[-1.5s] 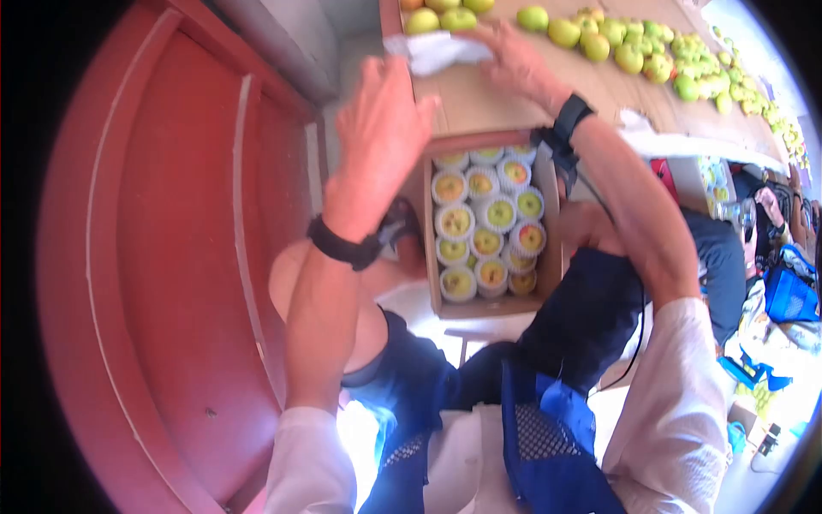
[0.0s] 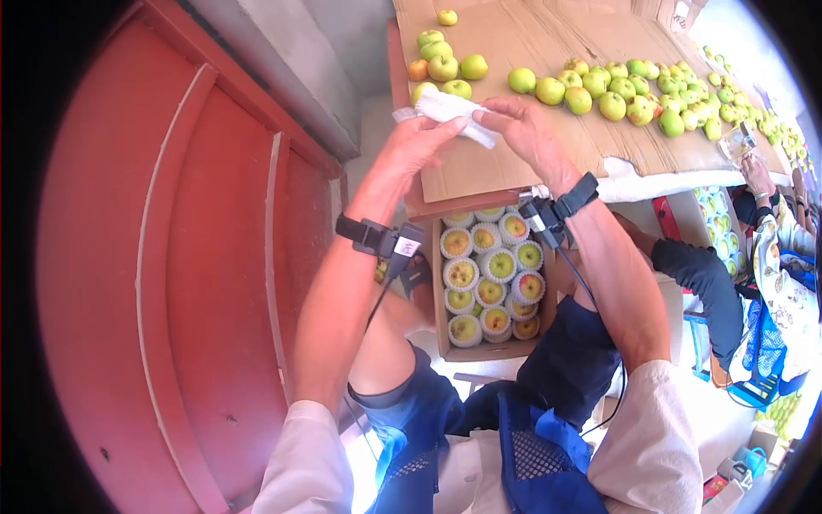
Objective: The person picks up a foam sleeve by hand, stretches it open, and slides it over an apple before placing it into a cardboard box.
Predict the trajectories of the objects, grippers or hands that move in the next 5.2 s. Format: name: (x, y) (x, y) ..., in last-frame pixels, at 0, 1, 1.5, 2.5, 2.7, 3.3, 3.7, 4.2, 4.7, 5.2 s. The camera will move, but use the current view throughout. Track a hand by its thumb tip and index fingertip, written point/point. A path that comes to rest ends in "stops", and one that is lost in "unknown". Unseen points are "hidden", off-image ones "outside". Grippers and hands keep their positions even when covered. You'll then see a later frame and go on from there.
white foam net sleeve: (456, 113) (456, 101) (477, 108) (471, 112) (471, 114) (482, 111) (482, 120) (483, 124) (482, 121) (451, 116)
left hand: (462, 120)/(457, 123) (451, 116)/(448, 104) (453, 121)/(463, 101) (451, 104)/(467, 102) (449, 102)/(466, 99) (460, 117)/(464, 106) (449, 112)/(462, 98) (459, 116)/(468, 105) (465, 122)/(460, 116) (441, 109)/(444, 92)
right hand: (479, 115)/(479, 111) (476, 95)/(472, 104) (493, 104)/(477, 103) (499, 99)/(484, 104) (504, 100)/(486, 104) (520, 96)/(501, 97) (516, 100)/(492, 98) (506, 104)/(483, 101) (503, 96)/(491, 97) (490, 105)/(482, 99)

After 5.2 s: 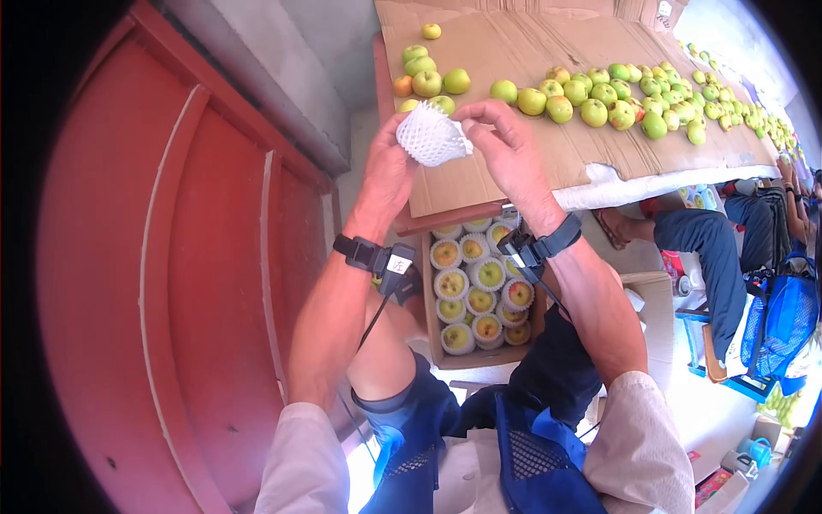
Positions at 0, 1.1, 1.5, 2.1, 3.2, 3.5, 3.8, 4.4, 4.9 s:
white foam net sleeve: (432, 135) (450, 131) (460, 131) (464, 149) (421, 117) (409, 115) (415, 117) (437, 124) (455, 138)
green apple: (503, 93) (503, 93) (503, 93) (503, 93) (499, 88) (500, 107) (498, 146) (487, 168) (491, 163)
left hand: (422, 128)/(425, 112) (429, 139)/(430, 124) (433, 129)/(446, 114) (447, 127)/(471, 117) (391, 107)/(412, 93) (378, 107)/(402, 89) (385, 108)/(404, 87) (414, 112)/(429, 96) (435, 126)/(454, 113)
right hand: (467, 123)/(460, 117) (463, 128)/(459, 120) (488, 115)/(469, 111) (486, 119)/(466, 118) (493, 95)/(506, 77) (498, 114)/(510, 90) (494, 164)/(502, 129) (486, 187)/(489, 154) (487, 176)/(493, 144)

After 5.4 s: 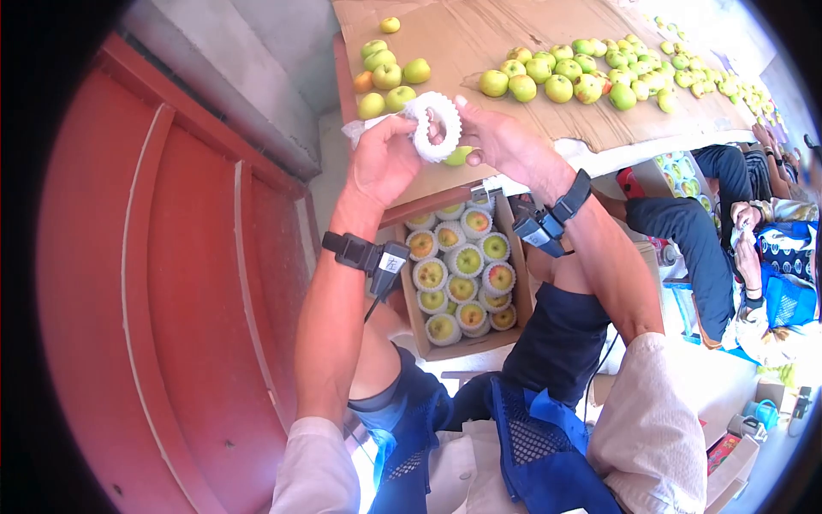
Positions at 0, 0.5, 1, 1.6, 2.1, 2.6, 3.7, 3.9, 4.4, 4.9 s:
white foam net sleeve: (434, 127) (440, 135) (450, 142) (450, 153) (451, 152) (455, 144) (447, 132) (450, 128) (428, 129) (385, 143)
green apple: (457, 150) (457, 150) (452, 142) (451, 148) (455, 145) (460, 137) (453, 124) (455, 121) (442, 117) (405, 125)
left hand: (412, 121)/(433, 106) (414, 124)/(429, 106) (427, 128)/(430, 124) (429, 142)/(434, 148) (428, 136)/(437, 142) (432, 133)/(444, 130) (418, 121)/(433, 118) (419, 119)/(433, 113) (411, 108)/(439, 116) (375, 110)/(420, 121)
right hand: (457, 107)/(438, 122) (462, 104)/(444, 110) (458, 120)/(457, 121) (460, 124)/(468, 125) (469, 121)/(466, 123) (479, 110)/(475, 112) (484, 85)/(477, 87) (491, 82)/(480, 85) (484, 87)/(471, 85) (468, 88)/(459, 82)

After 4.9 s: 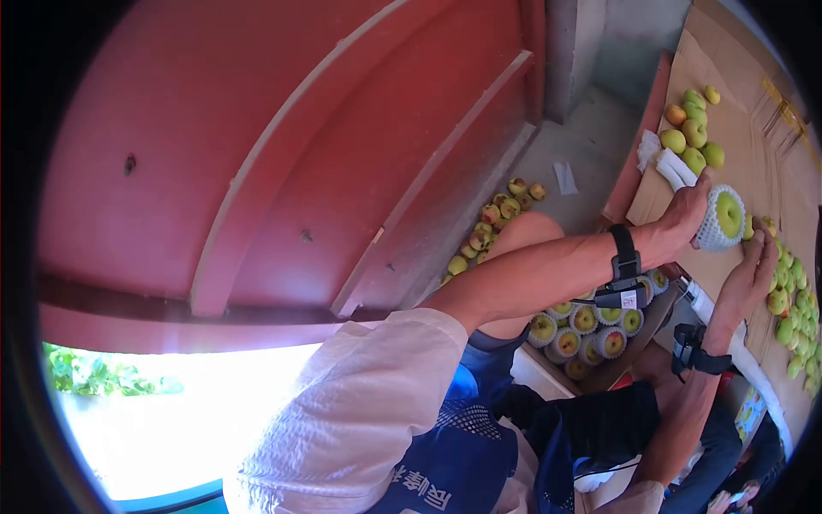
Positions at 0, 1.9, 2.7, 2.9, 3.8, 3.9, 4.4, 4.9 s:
white foam net sleeve: (721, 217) (559, 320) (568, 312) stops
green apple: (727, 215) (559, 319) (569, 312) stops
white foam net sleeve: (670, 175) (670, 175) (670, 175) (670, 175) (679, 197) (684, 212) (665, 198) (624, 222)
left hand: (704, 167)/(716, 209) (639, 147)/(642, 136) (571, 190)/(571, 180) (573, 193)/(574, 181) (595, 216)/(597, 206) (596, 219)/(597, 208) (617, 227)/(618, 219) (629, 236)/(631, 224)
right hand: (759, 235)/(755, 221) (561, 334)/(566, 308) (569, 314)/(577, 308) (630, 276)/(631, 272) (692, 226)/(691, 223) (698, 232)/(694, 236) (689, 235)/(678, 234) (632, 251)/(632, 235)

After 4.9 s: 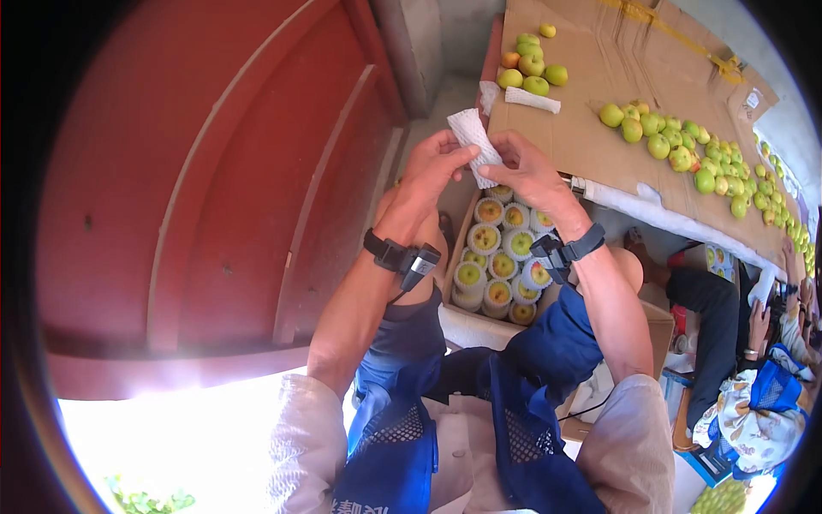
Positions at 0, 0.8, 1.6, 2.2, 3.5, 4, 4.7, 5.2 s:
white foam net sleeve: (477, 146) (476, 143) (490, 147) (508, 147) (495, 154) (505, 158) stops
left hand: (477, 148)/(478, 141) (468, 146)/(464, 136) (464, 158)/(478, 144) (499, 172)/(501, 139) (479, 150)/(487, 148) (488, 156)/(488, 153) (476, 155)/(484, 135) (478, 159)/(484, 150)
right hand: (488, 160)/(486, 152) (500, 157)/(505, 161) (514, 151)/(495, 149) (507, 160)/(510, 139) (524, 140)/(505, 144) (537, 137)/(519, 139) (530, 140)/(507, 137) (526, 141)/(506, 141)

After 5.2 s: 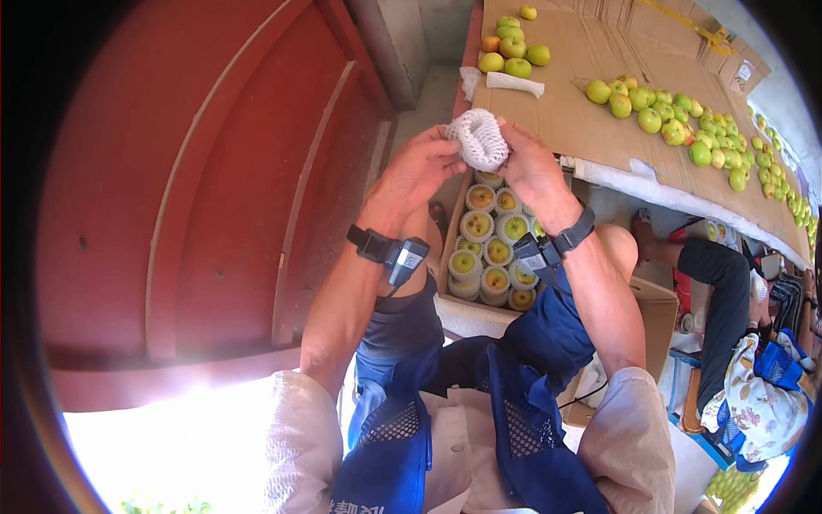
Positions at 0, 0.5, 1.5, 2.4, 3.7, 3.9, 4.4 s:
white foam net sleeve: (479, 139) (484, 140) (454, 139) (455, 138) (485, 145) (499, 141) (509, 90)
left hand: (457, 141)/(462, 132) (458, 138)/(454, 126) (448, 131)/(452, 114) (450, 130)/(449, 111) (443, 120)/(468, 117) (465, 121)/(490, 124) (495, 71)/(518, 72)
right hand: (505, 119)/(485, 121) (503, 122)/(489, 123) (512, 118)/(499, 117) (483, 144)/(485, 136) (511, 127)/(497, 111) (521, 113)/(503, 98) (542, 97)/(525, 86)

